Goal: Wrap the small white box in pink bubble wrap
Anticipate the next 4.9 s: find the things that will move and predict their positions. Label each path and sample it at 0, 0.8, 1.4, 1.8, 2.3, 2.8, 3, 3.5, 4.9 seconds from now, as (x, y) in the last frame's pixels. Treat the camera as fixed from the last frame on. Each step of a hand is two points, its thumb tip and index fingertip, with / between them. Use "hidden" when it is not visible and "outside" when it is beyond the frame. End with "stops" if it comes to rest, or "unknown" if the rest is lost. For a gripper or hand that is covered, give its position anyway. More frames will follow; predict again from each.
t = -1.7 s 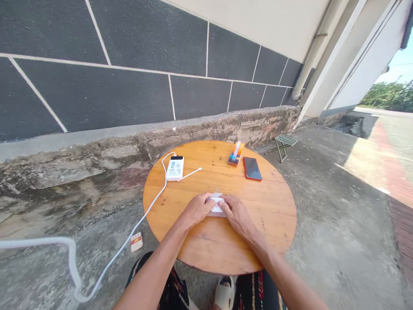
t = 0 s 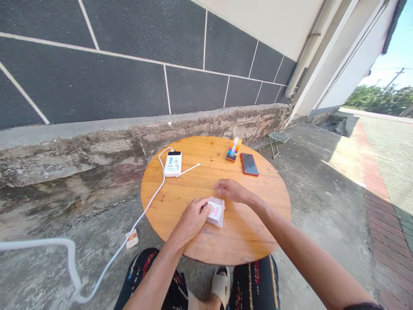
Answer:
small white box in pink bubble wrap: (215, 212) (214, 213) (213, 213) (215, 214) (215, 211) (220, 203) (220, 202) (219, 201) (216, 202)
left hand: (208, 206)/(216, 203) (209, 207)/(211, 194) (208, 205)/(211, 195) (208, 206)/(211, 196) (207, 204)/(209, 196) (215, 207)/(224, 200) (215, 207)/(222, 199) (212, 206)/(217, 189) (206, 210)/(212, 191)
right hand: (221, 192)/(215, 190) (220, 200)/(212, 196) (226, 245)/(205, 228) (229, 236)/(231, 210) (219, 217)/(225, 195) (223, 210)/(226, 190) (223, 211)/(226, 191) (226, 210)/(230, 189) (229, 214)/(239, 197)

